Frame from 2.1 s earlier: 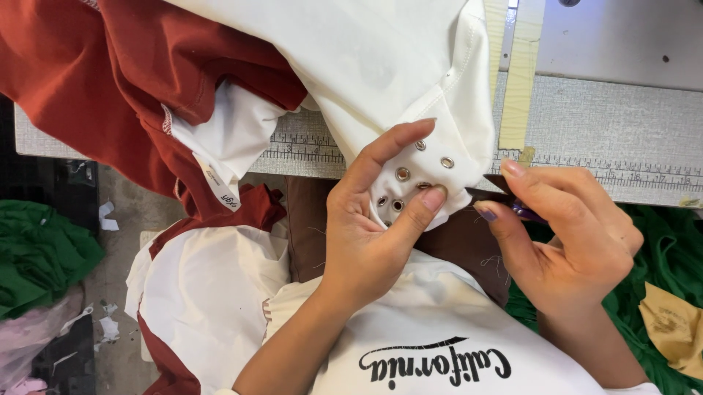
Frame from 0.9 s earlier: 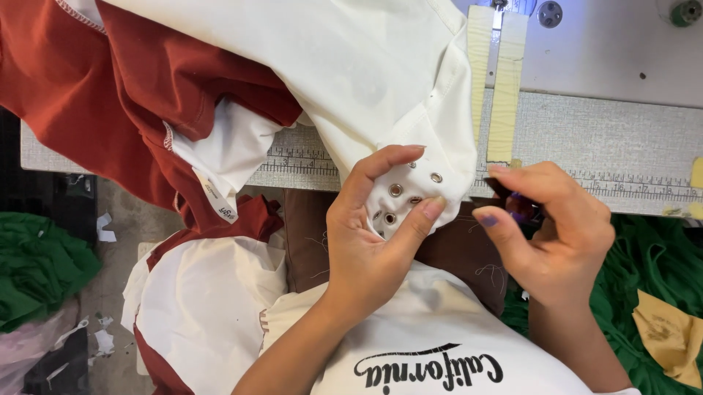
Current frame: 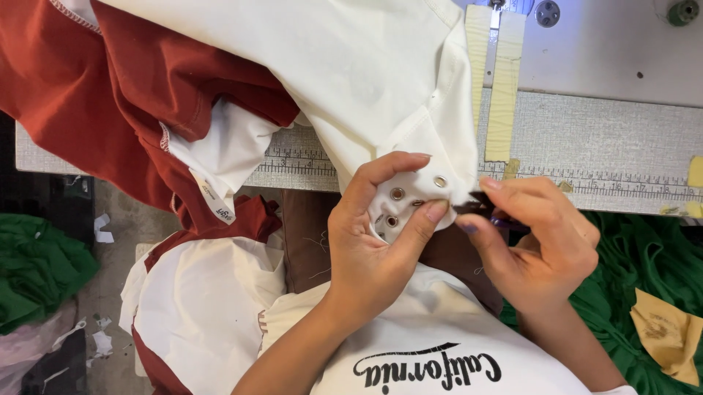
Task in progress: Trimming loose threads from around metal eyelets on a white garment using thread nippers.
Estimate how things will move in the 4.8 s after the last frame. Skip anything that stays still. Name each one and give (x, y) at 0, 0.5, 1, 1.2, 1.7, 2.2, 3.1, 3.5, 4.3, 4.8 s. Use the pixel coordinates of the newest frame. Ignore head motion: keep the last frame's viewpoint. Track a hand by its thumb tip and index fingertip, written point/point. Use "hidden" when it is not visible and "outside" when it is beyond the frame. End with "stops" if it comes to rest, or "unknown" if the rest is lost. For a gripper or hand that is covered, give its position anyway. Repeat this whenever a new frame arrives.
purple thread nippers: (489, 208) (517, 217) (516, 205) (511, 203) (512, 218) (529, 202) (526, 244) (561, 180) (563, 185) (552, 189)
left hand: (439, 204)/(420, 161) (443, 204)/(426, 159) (428, 193)/(420, 145) (443, 202)/(413, 141) (442, 201)/(414, 142) (448, 207)/(418, 150) (439, 201)/(409, 145) (434, 205)/(403, 152) (428, 198)/(406, 145) (417, 212)/(407, 152)
right hand: (464, 214)/(491, 192) (475, 206)/(476, 184) (486, 192)/(487, 171) (493, 205)/(492, 181) (477, 211)/(491, 182) (495, 201)/(516, 172) (479, 211)/(480, 205) (538, 154)/(525, 166) (533, 159)/(519, 177) (500, 161)/(501, 175)

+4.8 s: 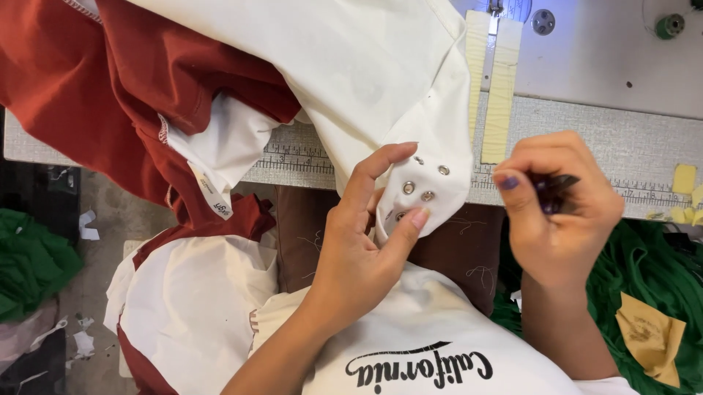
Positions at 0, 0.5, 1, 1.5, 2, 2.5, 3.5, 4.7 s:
purple thread nippers: (551, 191) (571, 188) (503, 230) (497, 222) (495, 222) (495, 219) (499, 225) (500, 226)
left hand: (420, 211)/(411, 151) (413, 220)/(422, 165) (418, 206)/(409, 148) (420, 209)/(403, 157) (420, 209)/(410, 159) (425, 209)/(413, 160) (434, 215)/(418, 164) (438, 214)/(420, 167)
right hand: (502, 163)/(502, 176) (572, 191)/(552, 156) (472, 227)/(491, 193) (477, 218)/(498, 196) (477, 217)/(495, 194) (482, 215)/(499, 192) (481, 227)/(495, 199) (483, 229)/(498, 202)

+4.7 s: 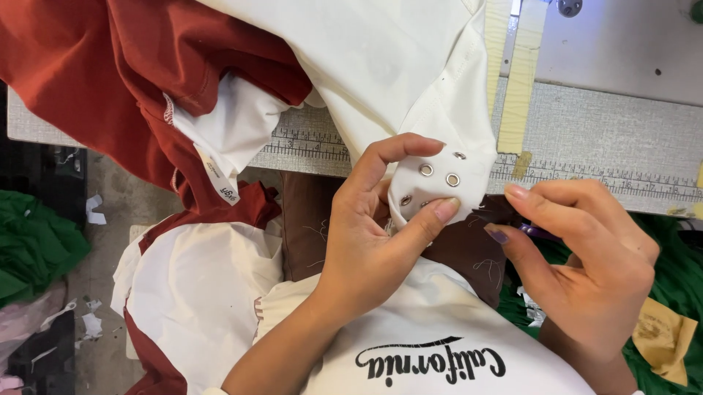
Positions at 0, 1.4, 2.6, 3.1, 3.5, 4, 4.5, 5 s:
purple thread nippers: (516, 217) (512, 217) (508, 212) (538, 224) (535, 206) (548, 187) (519, 213) (512, 224)
left hand: (453, 203)/(435, 153) (452, 203)/(433, 153) (455, 203)/(430, 154) (449, 203)/(433, 145) (450, 205)/(434, 146) (414, 217)/(435, 184) (392, 238)/(440, 131) (417, 216)/(437, 128)
right hand: (498, 220)/(515, 192) (495, 221)/(513, 190) (488, 212)/(515, 186) (484, 200)/(486, 194) (498, 187)/(492, 196) (517, 175)/(513, 171) (495, 222)/(511, 184) (482, 231)/(504, 192)

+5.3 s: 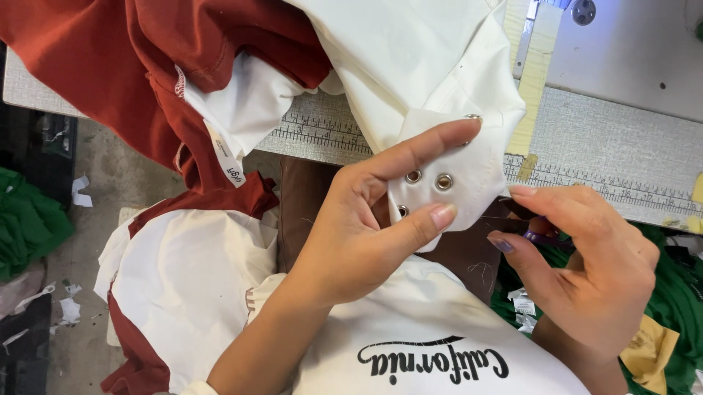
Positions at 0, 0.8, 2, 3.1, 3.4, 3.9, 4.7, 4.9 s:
white eyelet garment with red sleeves: (358, 64) (351, 39) (345, 31) (350, 39) (344, 36) (348, 31) (355, 62) (345, 62)
purple thread nippers: (527, 226) (518, 244) (506, 231) (495, 244) (554, 181) (566, 212) hidden hidden
left hand: (449, 208)/(469, 131) (459, 211)/(480, 141) (455, 198)/(451, 140) (442, 195)/(430, 139) (441, 189)/(423, 135) (441, 198)/(462, 131) (533, 122)/(626, 49) (596, 103)/(588, 83)
right hand: (500, 231)/(523, 194) (499, 214)/(486, 206) (504, 193)/(481, 189) (498, 199)/(489, 181) (542, 134)/(519, 135) (516, 211)/(502, 196) (592, 222)/(544, 170) (564, 255)/(574, 260)

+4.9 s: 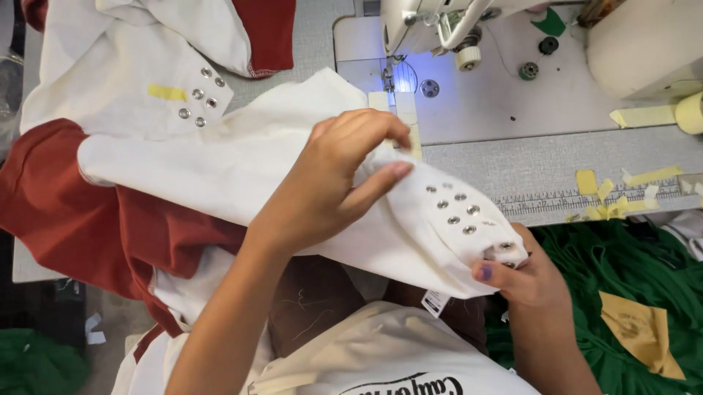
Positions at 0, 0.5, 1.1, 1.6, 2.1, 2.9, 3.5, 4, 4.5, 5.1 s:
white eyelet garment with red sleeves: (247, 181) (243, 178) (228, 155) (234, 154) stops
purple thread nippers: hidden hidden (516, 157) (393, 216) (418, 197) (429, 151) (421, 154) (447, 139) (431, 128) (413, 125)
left hand: (408, 166)/(403, 152) (411, 167)/(399, 200) (322, 58)/(317, 60) (347, 105)/(342, 75) (325, 87)/(357, 76) (364, 111)/(360, 107) (373, 112)/(365, 102) (384, 132)/(390, 115) (354, 91)/(357, 89) (354, 93)/(352, 92)
right hand: (475, 268)/(489, 269) (487, 274)/(496, 269) (471, 152)/(473, 138) (394, 184)/(359, 162) (415, 146)/(399, 130) (391, 133)/(394, 136) (399, 132)/(396, 143) (412, 129)/(414, 138) (398, 128)/(398, 101) (389, 127)/(396, 81)

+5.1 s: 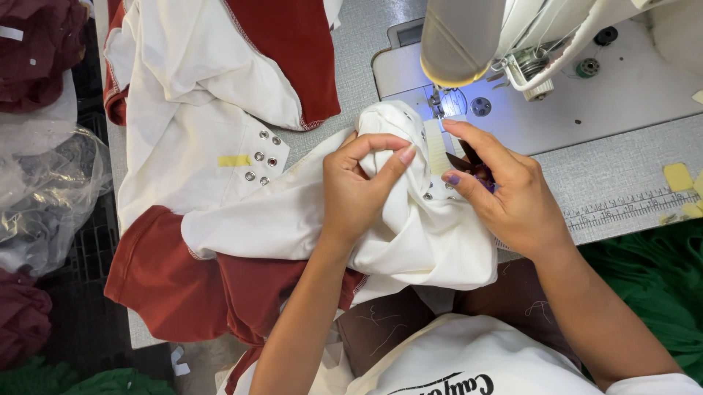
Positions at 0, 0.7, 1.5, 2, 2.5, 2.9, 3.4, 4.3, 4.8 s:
white eyelet garment with red sleeves: (299, 217) (297, 218) (283, 225) (282, 225) (284, 225) (286, 224) (305, 220) (294, 240) (293, 239)
purple thread nippers: (475, 169) (441, 170) (404, 164) (399, 161) (398, 165) (401, 164) (474, 220) (475, 311) (537, 289)
left hand: (410, 150)/(407, 150) (395, 142)/(393, 148) (371, 135)/(364, 140) (367, 137)/(361, 139) (374, 142)/(368, 144) (381, 146)/(375, 148) (125, 151)/outside (397, 231)/(403, 227) (397, 237)/(402, 239)
right hand: (449, 174)/(449, 128) (425, 179)/(431, 157) (388, 172)/(383, 158) (380, 166)/(379, 161) (381, 168)/(377, 162) (382, 169)/(380, 161) (449, 248)/(459, 213) (490, 312)/(451, 278) (519, 277)/(506, 285)

